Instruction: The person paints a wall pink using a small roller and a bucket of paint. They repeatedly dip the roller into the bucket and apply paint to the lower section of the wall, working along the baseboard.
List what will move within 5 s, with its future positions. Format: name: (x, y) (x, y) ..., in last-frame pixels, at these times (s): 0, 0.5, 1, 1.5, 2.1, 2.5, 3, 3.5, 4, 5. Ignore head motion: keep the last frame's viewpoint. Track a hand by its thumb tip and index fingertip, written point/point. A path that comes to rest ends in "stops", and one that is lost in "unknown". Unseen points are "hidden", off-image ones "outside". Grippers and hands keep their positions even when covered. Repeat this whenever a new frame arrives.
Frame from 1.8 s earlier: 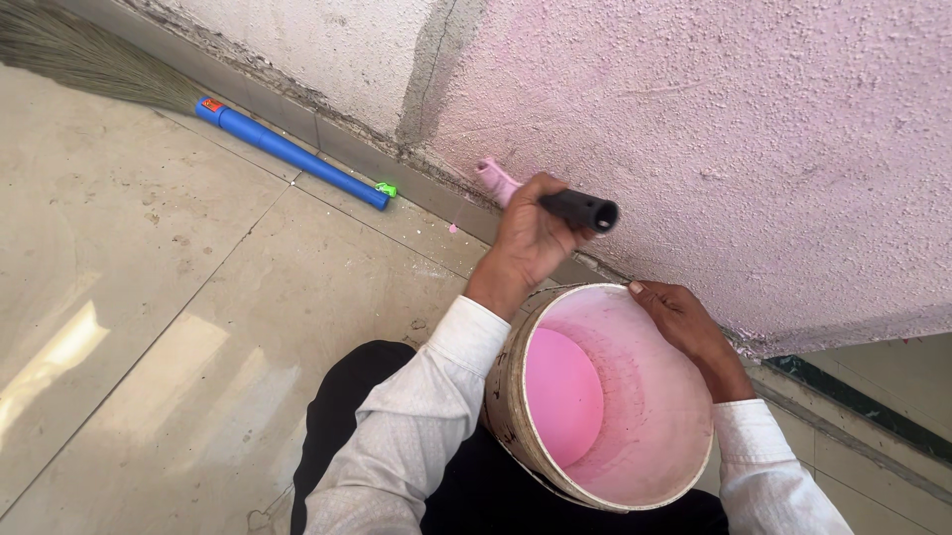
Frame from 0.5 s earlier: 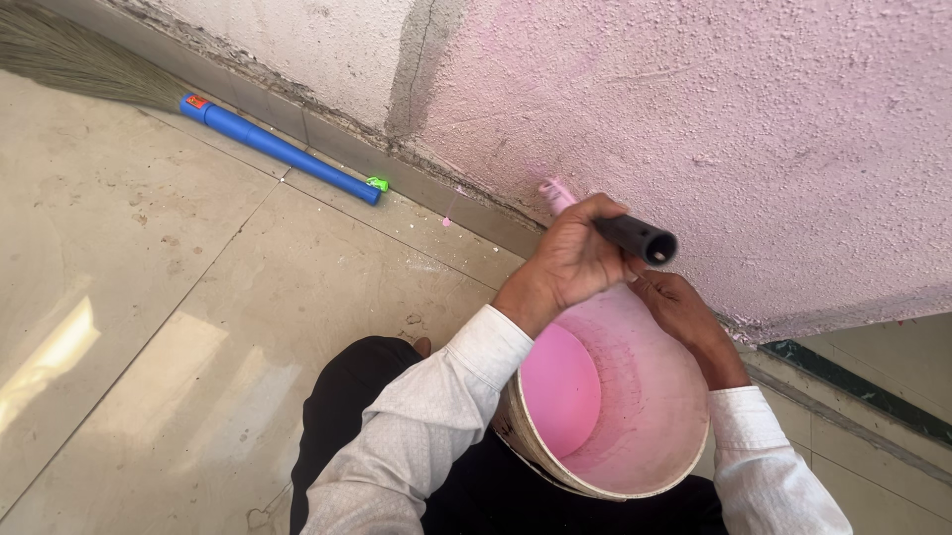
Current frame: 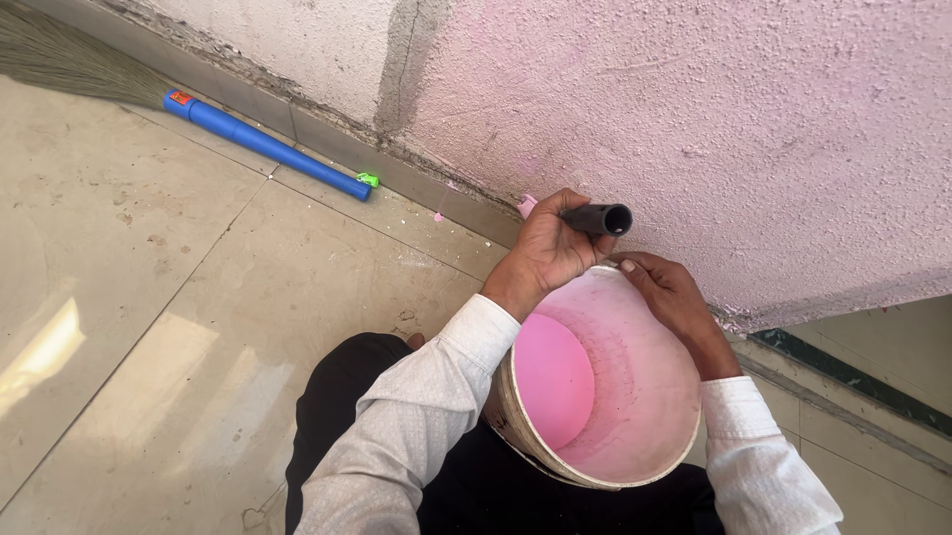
small paint roller with black handle: (576, 215) (606, 228) (627, 213) (634, 215) (631, 232) (671, 241) (685, 254) (720, 282) (726, 298) (760, 337)
white bucket of pink paint: (593, 374) (594, 378) (587, 376) (588, 374) (590, 375) (592, 374) (592, 374) (594, 377) (591, 382) (570, 387)
left hand: (587, 195)/(598, 201) (621, 206)/(635, 213) (592, 171)/(598, 207) (580, 168)/(585, 189) (564, 166)/(565, 181) (579, 175)/(573, 190) (578, 185)/(573, 198) (590, 209)/(581, 222) (595, 228)/(583, 245) (584, 249)/(578, 259)
right hand: (627, 264)/(615, 261) (611, 260)/(638, 214) (648, 234)/(663, 197) (661, 243)/(672, 208) (661, 258)/(673, 225) (698, 269)/(715, 237) (712, 281)/(737, 252) (736, 311)/(763, 287) (741, 340)/(771, 321) (776, 381)/(805, 366)

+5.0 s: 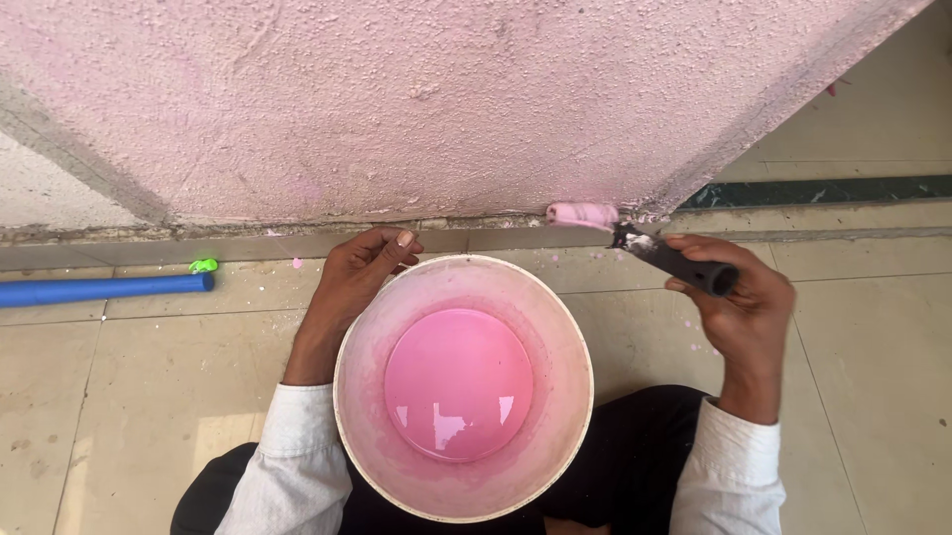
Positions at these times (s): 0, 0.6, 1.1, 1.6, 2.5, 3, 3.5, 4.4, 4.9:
small paint roller with black handle: (631, 239) (651, 245) (690, 237) (734, 233) (750, 238) (757, 244) (751, 242) (854, 236) (747, 281)
right hand: (668, 279)/(685, 252) (680, 287)/(685, 261) (719, 288)/(727, 265) (757, 287)/(779, 268) (774, 282)/(797, 262) (777, 274)/(819, 251) (769, 274)/(805, 252) (929, 273)/outside (838, 321)/(828, 334)

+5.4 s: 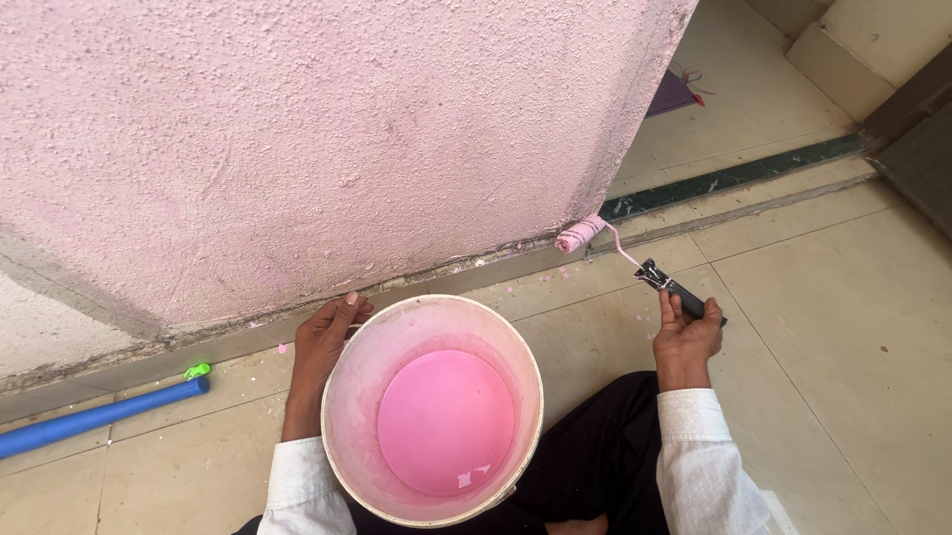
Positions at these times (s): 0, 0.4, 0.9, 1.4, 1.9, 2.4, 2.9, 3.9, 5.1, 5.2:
small paint roller with black handle: (646, 270) (645, 277) (637, 279) (645, 270) (641, 270) (635, 275) (639, 263) (632, 260) (625, 272) (627, 268)
right hand: (714, 300)/(700, 304) (708, 310)/(692, 312) (693, 312)/(676, 315) (699, 311)/(684, 309) (687, 315)/(678, 312) (684, 316)/(673, 314) (677, 315)/(664, 309) (639, 305)/(646, 291) stops

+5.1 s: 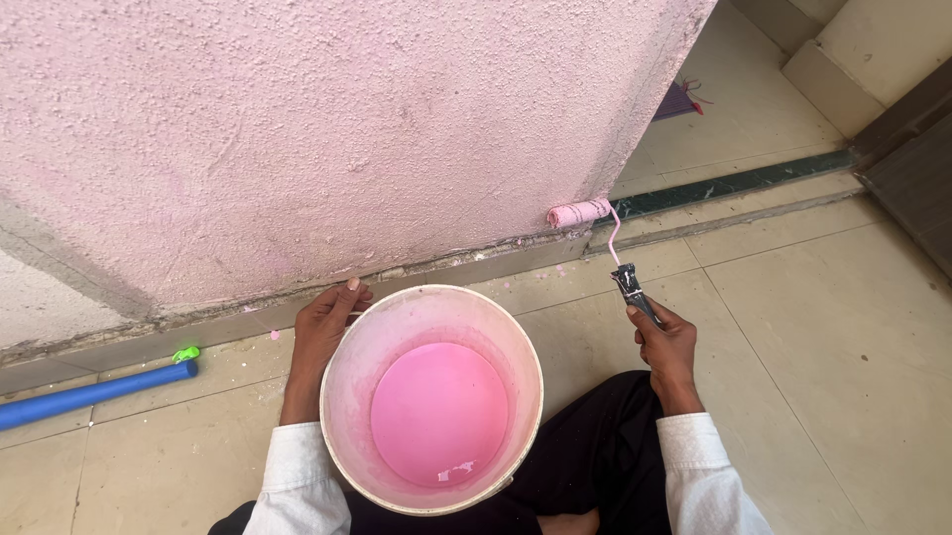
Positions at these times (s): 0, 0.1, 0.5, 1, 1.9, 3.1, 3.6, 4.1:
small paint roller with black handle: (623, 273) (626, 269) (629, 274) (625, 273) (790, 36) (670, 181) (652, 151) (709, 159)
white bucket of pink paint: (431, 401) (432, 400) (433, 400) (434, 400) (435, 394) (446, 378) (451, 386) (454, 386)
left hand: (353, 282)/(367, 294) (354, 282)/(367, 294) (354, 280)/(367, 292) (355, 282)/(367, 294) (358, 279)/(371, 291) (367, 270)/(380, 282) stops
right hand: (628, 310)/(635, 297) (633, 308)/(641, 293) (636, 311)/(646, 297) (632, 311)/(643, 299) (752, 120)/(775, 87) (671, 233)/(689, 199) (670, 204)/(693, 160) (735, 205)/(751, 166)

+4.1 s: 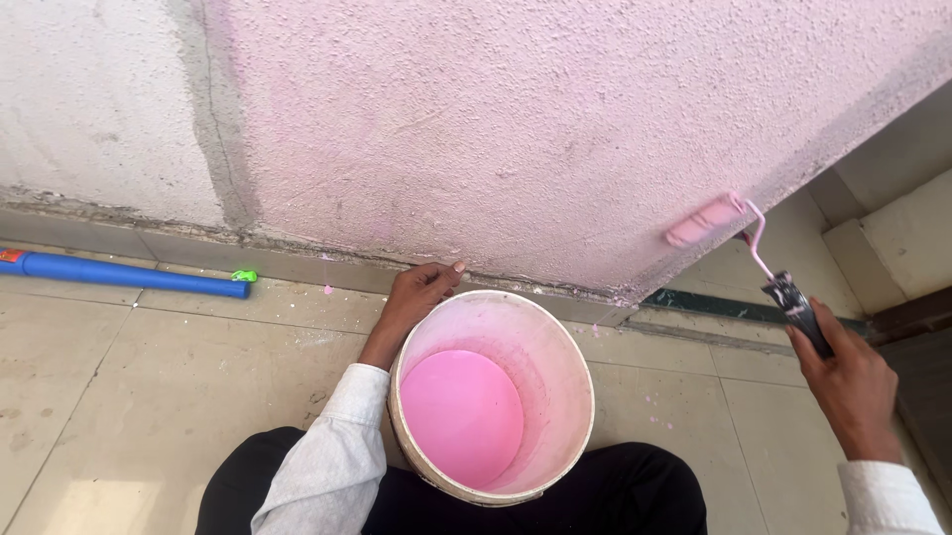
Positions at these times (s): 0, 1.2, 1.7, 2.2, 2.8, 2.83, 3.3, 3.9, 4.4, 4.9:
small paint roller with black handle: (778, 284) (480, 190) (546, 231) (375, 201) (543, 253) (531, 250) (340, 220) (602, 260) (615, 234) (408, 131)
white bucket of pink paint: (491, 398) (500, 393) (503, 391) stops
left hand: (462, 268)/(457, 287) (473, 264)/(466, 285) (472, 264)/(453, 295) (475, 275)/(468, 290) (472, 270)/(469, 288) (472, 271)/(470, 288) (473, 284)/(476, 289) stops
right hand: (789, 330)/(814, 302) (521, 231)/(520, 191) (575, 271)/(581, 233) (429, 236)/(412, 194) (578, 289)/(572, 250) (566, 286)/(559, 248) (392, 239)/(369, 206) (640, 298)/(636, 259) (649, 281)/(660, 247) (458, 178)/(463, 131)

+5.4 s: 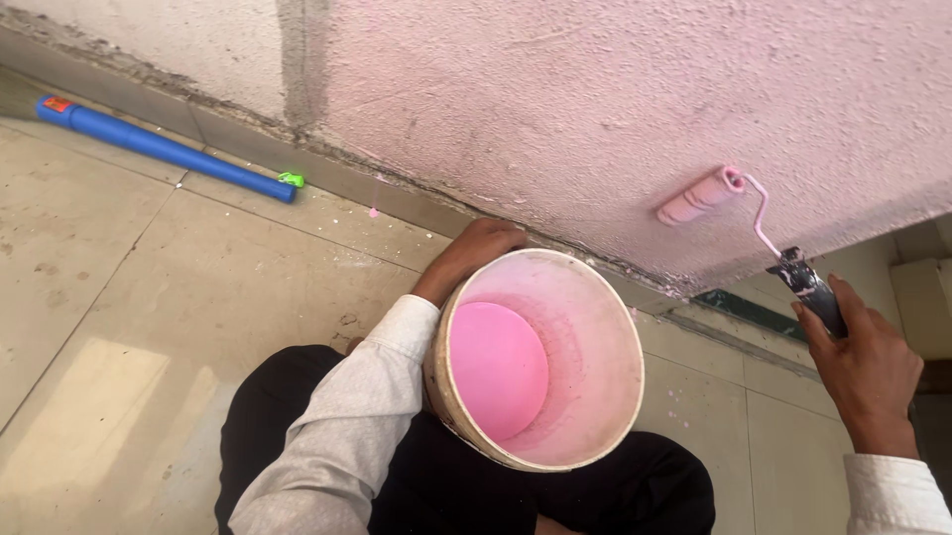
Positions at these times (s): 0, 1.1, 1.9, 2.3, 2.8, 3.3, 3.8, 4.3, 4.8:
small paint roller with black handle: (785, 263) (676, 272) (631, 287) (634, 304) (623, 304) (578, 277) (643, 315) (676, 348) (660, 336)
white bucket of pink paint: (537, 361) (537, 364) (531, 370) (524, 373) (523, 374) (523, 374) (521, 374) (521, 371) (513, 364)
right hand: (795, 310)/(834, 290) (689, 306)/(715, 287) (636, 316)/(657, 318) (633, 326)/(657, 347) (614, 328)/(640, 345) (587, 313)/(608, 307) (641, 347)/(667, 356) (663, 380)/(683, 398) (650, 373)/(670, 404)

